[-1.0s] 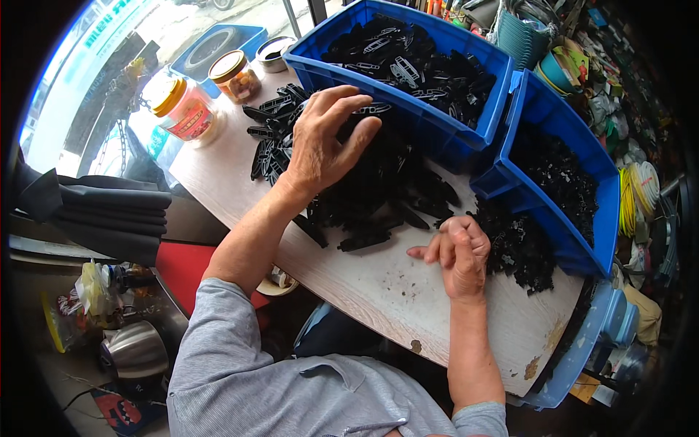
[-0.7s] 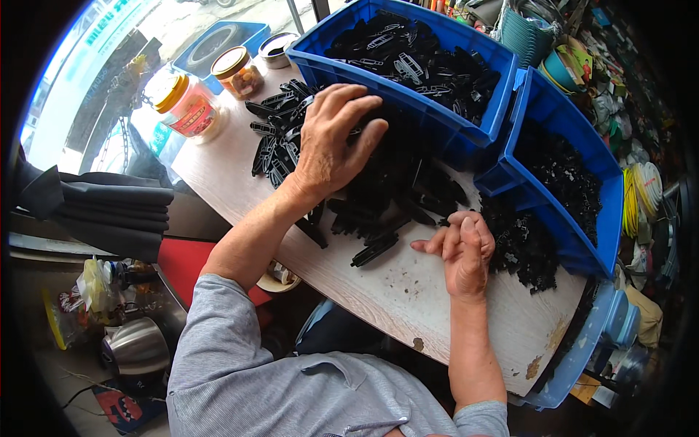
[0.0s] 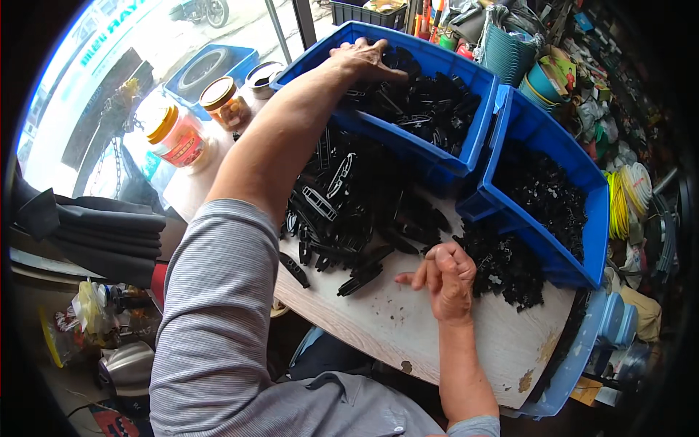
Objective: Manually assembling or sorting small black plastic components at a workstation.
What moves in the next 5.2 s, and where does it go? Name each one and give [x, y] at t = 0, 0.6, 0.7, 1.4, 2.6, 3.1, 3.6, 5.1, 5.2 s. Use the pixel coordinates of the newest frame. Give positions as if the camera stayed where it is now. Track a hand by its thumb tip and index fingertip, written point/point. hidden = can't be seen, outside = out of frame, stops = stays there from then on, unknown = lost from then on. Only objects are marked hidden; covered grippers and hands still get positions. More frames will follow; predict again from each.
handful of long black plastic parts: hidden [387, 69] [386, 68] [399, 74] hidden [313, 125] hidden hidden hidden
left hand: [403, 81]/[382, 40] [388, 84]/[387, 49] [387, 83]/[387, 50] [400, 80]/[409, 62] [405, 21]/[397, 7] [326, 129]/[313, 99] [323, 128]/[306, 95] [409, 298]/[427, 289] [410, 297]/[426, 289]
right hand: [441, 251]/[426, 258] [446, 253]/[431, 257] [442, 255]/[428, 259] [458, 248]/[443, 264] [448, 251]/[434, 262] [449, 253]/[435, 267] [449, 247]/[431, 255] [478, 285]/[479, 286] [466, 283]/[471, 285]

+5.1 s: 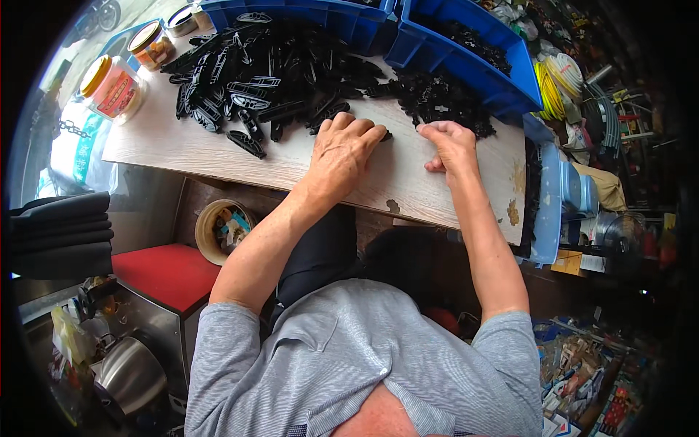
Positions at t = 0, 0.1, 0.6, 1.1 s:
small black plastic clip: [418, 127] [415, 126] [414, 146] [412, 157]
left hand: [367, 146]/[381, 131] [368, 145]/[380, 131] [395, 156]/[404, 137] [402, 149]/[405, 151]
right hand: [427, 123]/[429, 126] [416, 125]/[421, 129] [425, 148]/[420, 154] [425, 159]/[417, 159]

